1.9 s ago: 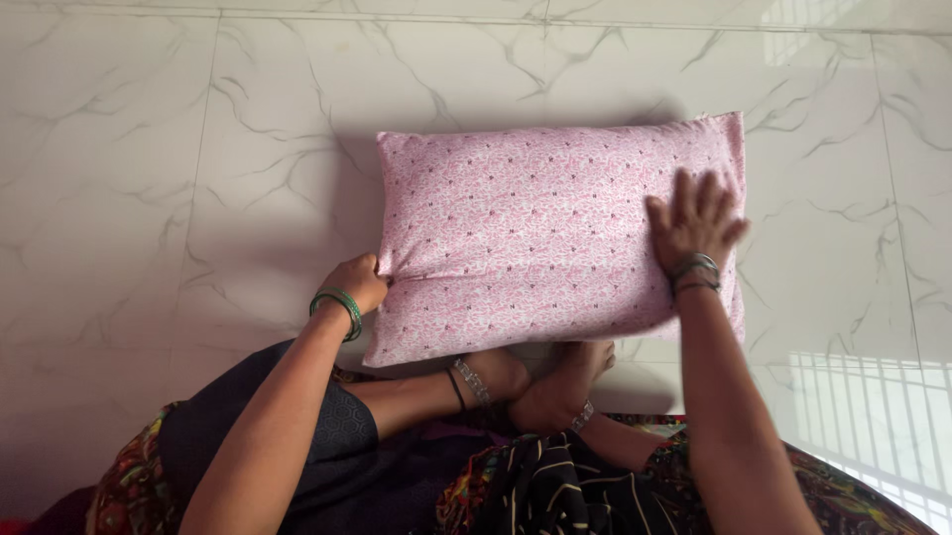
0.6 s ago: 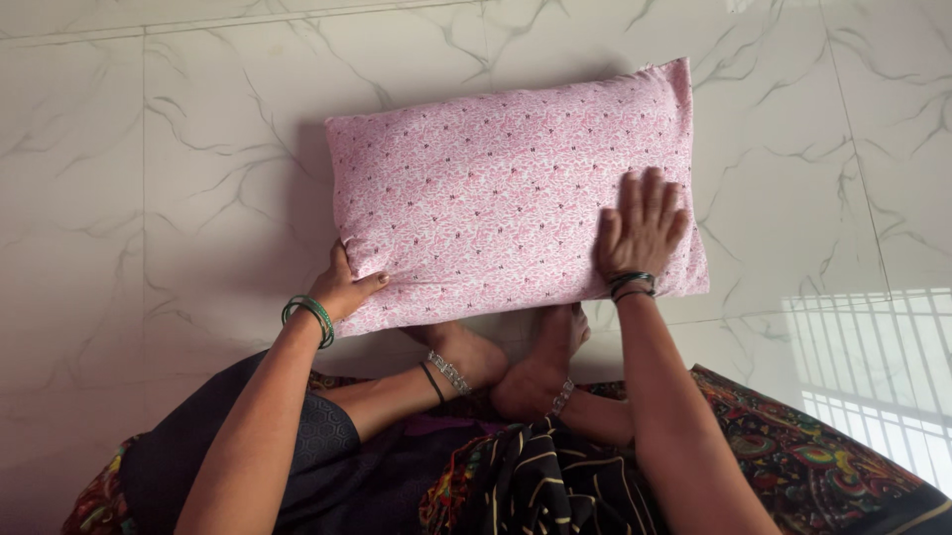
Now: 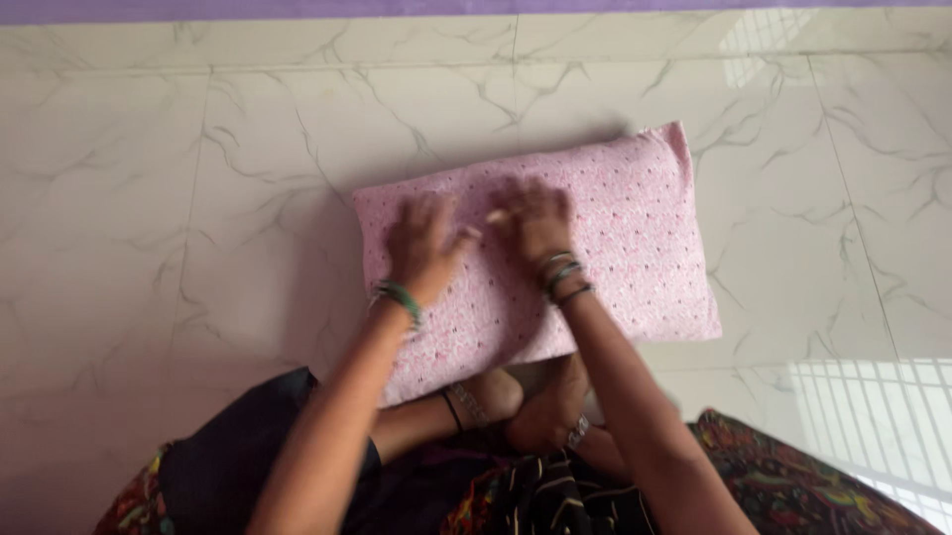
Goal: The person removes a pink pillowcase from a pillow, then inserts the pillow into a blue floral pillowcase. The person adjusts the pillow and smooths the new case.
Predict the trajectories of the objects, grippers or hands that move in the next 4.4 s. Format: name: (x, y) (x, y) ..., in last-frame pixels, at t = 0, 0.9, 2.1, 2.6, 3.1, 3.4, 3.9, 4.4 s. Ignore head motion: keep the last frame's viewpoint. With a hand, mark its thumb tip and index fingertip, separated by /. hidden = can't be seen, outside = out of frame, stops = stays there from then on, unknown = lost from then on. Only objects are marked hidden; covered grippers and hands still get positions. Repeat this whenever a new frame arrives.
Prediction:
pillow in pink patterned pillowcase: (538, 265) (538, 300) (538, 315) (551, 287) (532, 178) (521, 179) (534, 181) (521, 176)
left hand: (476, 233)/(450, 196) (397, 219)/(366, 211) (382, 210)/(374, 210) (373, 165)/(374, 165) (347, 239)/(358, 243) (365, 258)/(361, 254) (363, 255)/(358, 251) (358, 258)/(350, 260)
right hand: (517, 216)/(505, 181) (674, 220)/(679, 213) (701, 222)/(692, 240) (758, 201)/(753, 198) (712, 269)/(710, 251) (706, 278)/(715, 274) (673, 262)/(677, 271) (636, 285)/(635, 278)

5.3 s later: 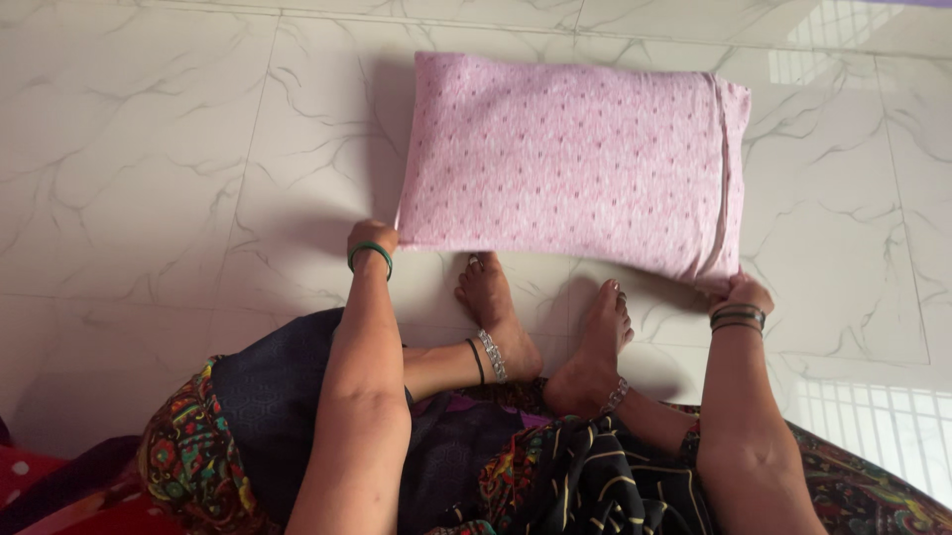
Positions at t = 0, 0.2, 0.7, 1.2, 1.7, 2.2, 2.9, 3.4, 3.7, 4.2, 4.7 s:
pillow in pink patterned pillowcase: (574, 163) (567, 161) (573, 163) (567, 172) (574, 205) (562, 200) (562, 211) (568, 210) (565, 206) stops
left hand: (391, 235)/(391, 234) (382, 199)/(373, 190) (534, 257)/(553, 203) (525, 245)/(545, 207) (619, 225)/(619, 177) (602, 225)/(594, 180) (673, 312)/(689, 267) (662, 312)/(697, 287) (656, 317)/(688, 292) stops
right hand: (739, 269)/(740, 256) (739, 240)/(755, 236) (611, 210)/(613, 201) (543, 275)/(538, 275) (541, 303)/(543, 323) (639, 249)/(637, 248) (695, 242)/(704, 242) (725, 228)/(725, 222) (737, 242)/(739, 225) (714, 211)/(717, 188) (709, 200)/(723, 163)

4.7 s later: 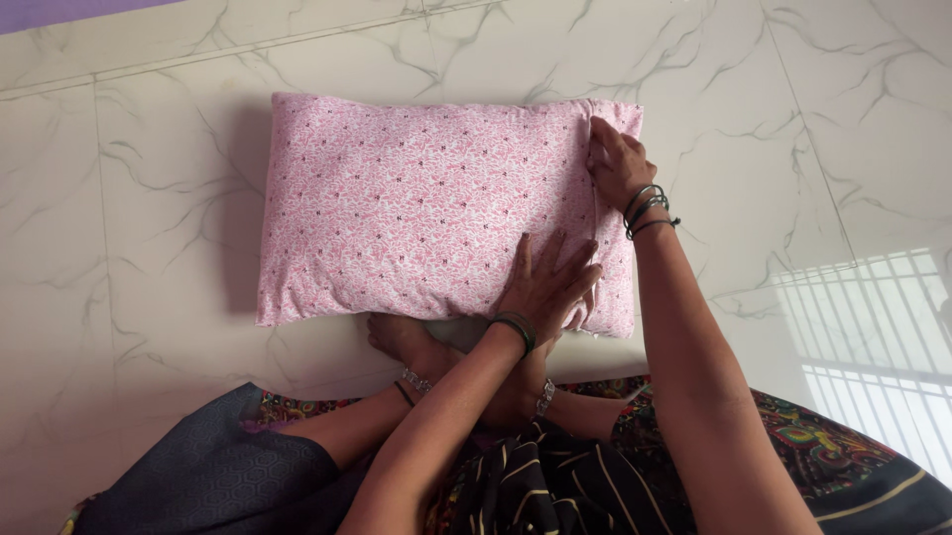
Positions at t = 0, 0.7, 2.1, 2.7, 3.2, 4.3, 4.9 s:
left hand: (574, 307)/(597, 266) (568, 301)/(594, 270) (602, 270)/(594, 255) (594, 292)/(589, 285) (581, 303)/(587, 280) (543, 315)/(576, 276) (289, 236)/(288, 231)
right hand: (594, 163)/(597, 121) (595, 240)/(631, 178) (595, 228)/(609, 199) (596, 225)/(607, 200) (595, 226)/(608, 200) (565, 207)/(589, 174) (603, 193)/(598, 181)

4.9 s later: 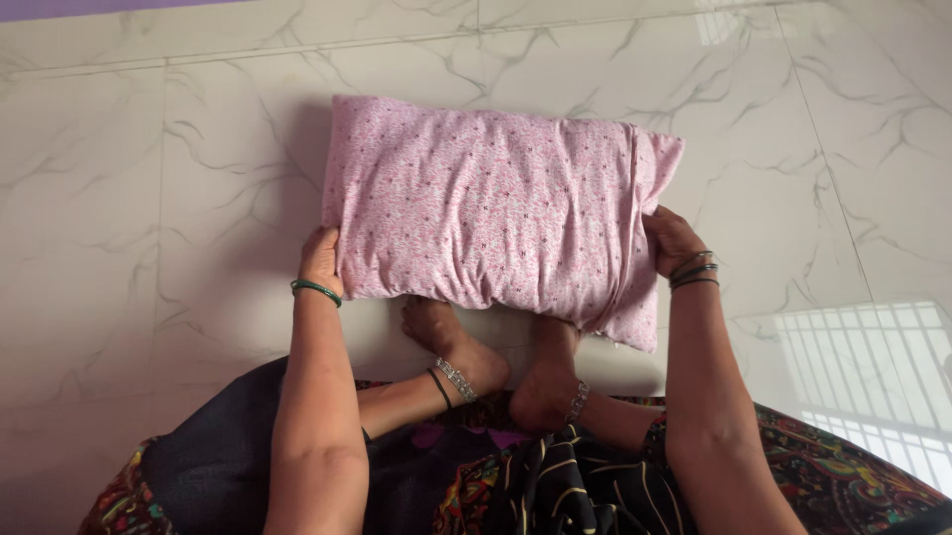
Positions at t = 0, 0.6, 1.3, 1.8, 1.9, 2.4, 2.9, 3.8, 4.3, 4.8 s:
pillow in pink patterned pillowcase: (497, 211) (488, 184) (480, 173) (481, 173) (478, 175) (480, 183) (498, 245) (515, 261) (522, 277) (515, 271)
left hand: (335, 222)/(333, 218) (294, 234)/(316, 238) (333, 240)/(332, 256) (333, 253)/(331, 261) (329, 251)/(327, 261) (322, 246)/(320, 250) (498, 195)/(478, 162) (351, 179)/(330, 187) (356, 168)/(353, 175) (348, 168)/(344, 179)
right hand: (641, 211)/(637, 200) (699, 199)/(696, 193) (638, 190)/(666, 180) (403, 229)/(406, 176) (465, 191)/(483, 147) (622, 186)/(639, 179) (530, 202)/(536, 168) (684, 196)/(694, 207) (684, 166)/(688, 187) (691, 168)/(682, 196)

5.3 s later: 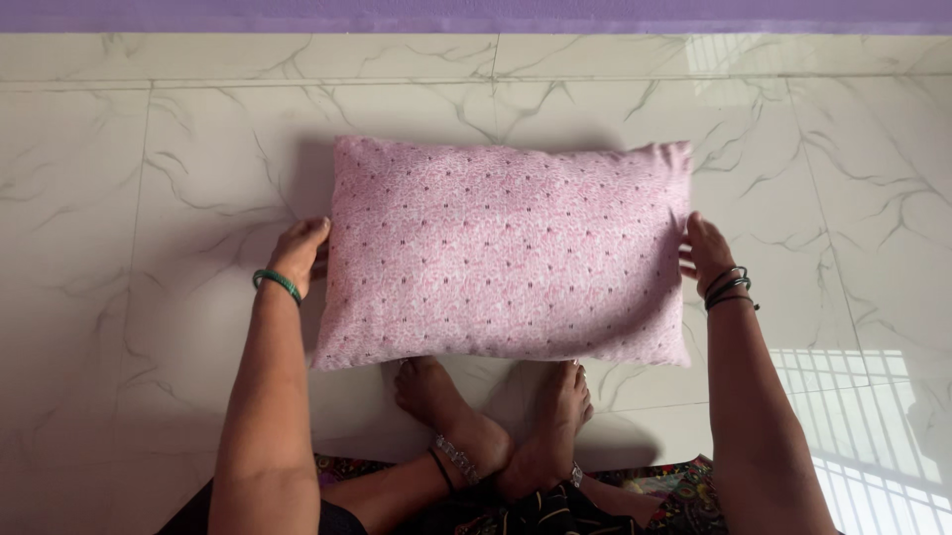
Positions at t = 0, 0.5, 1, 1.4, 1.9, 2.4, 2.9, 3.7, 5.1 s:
pillow in pink patterned pillowcase: (506, 253) (511, 253) (505, 235) (504, 230) (493, 254) (501, 252) (494, 264) (512, 294) (537, 297)
left hand: (326, 225)/(331, 226) (328, 250)/(330, 262) (336, 307)/(336, 317) (329, 320)/(325, 327) (319, 343)/(314, 346) (329, 277)/(327, 286) (322, 271)/(324, 269) (344, 267)/(333, 277) (382, 218)/(356, 186)
right hand: (689, 221)/(681, 237) (688, 244)/(676, 263) (692, 286)/(682, 294) (676, 292)/(676, 301) (675, 305)/(679, 315) (668, 276)/(661, 278) (661, 256)/(651, 263) (665, 264)/(670, 272) (738, 219)/(784, 195)

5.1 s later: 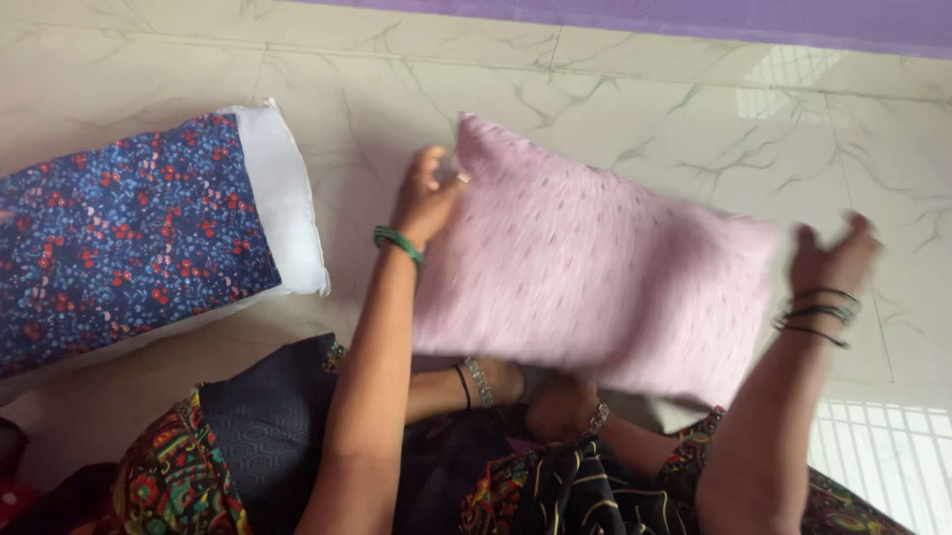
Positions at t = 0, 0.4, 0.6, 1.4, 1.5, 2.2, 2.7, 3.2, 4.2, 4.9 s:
pillow in pink patterned pillowcase: (592, 275) (616, 249) (613, 246) outside outside hidden hidden hidden hidden hidden
white pillow: (141, 253) (141, 253) (141, 253) (325, 195) (361, 191) (553, 199) (542, 205) (571, 230) (567, 239) (567, 239)
blue floral pillowcase: (131, 242) (131, 242) (131, 242) (308, 185) (337, 181) (534, 204) (535, 204) (574, 224) (528, 229) (559, 245)
left hand: (465, 180)/(446, 149) (453, 210)/(431, 170) (364, 217)/(318, 159) (395, 200)/(387, 151) (433, 208)/(434, 156) (673, 318)/(703, 281) (410, 199)/(377, 167) (413, 244)/(420, 244) (526, 220)/(545, 210) (488, 202)/(503, 213)
right hand: (795, 227)/(845, 208) (518, 304)/(511, 241) (533, 278)/(517, 230) (685, 296)/(694, 287) (635, 321)/(629, 317) (654, 355)/(646, 351) (741, 374)/(739, 338) (711, 269)/(722, 250) (561, 277)/(579, 244) (679, 242)/(682, 226)

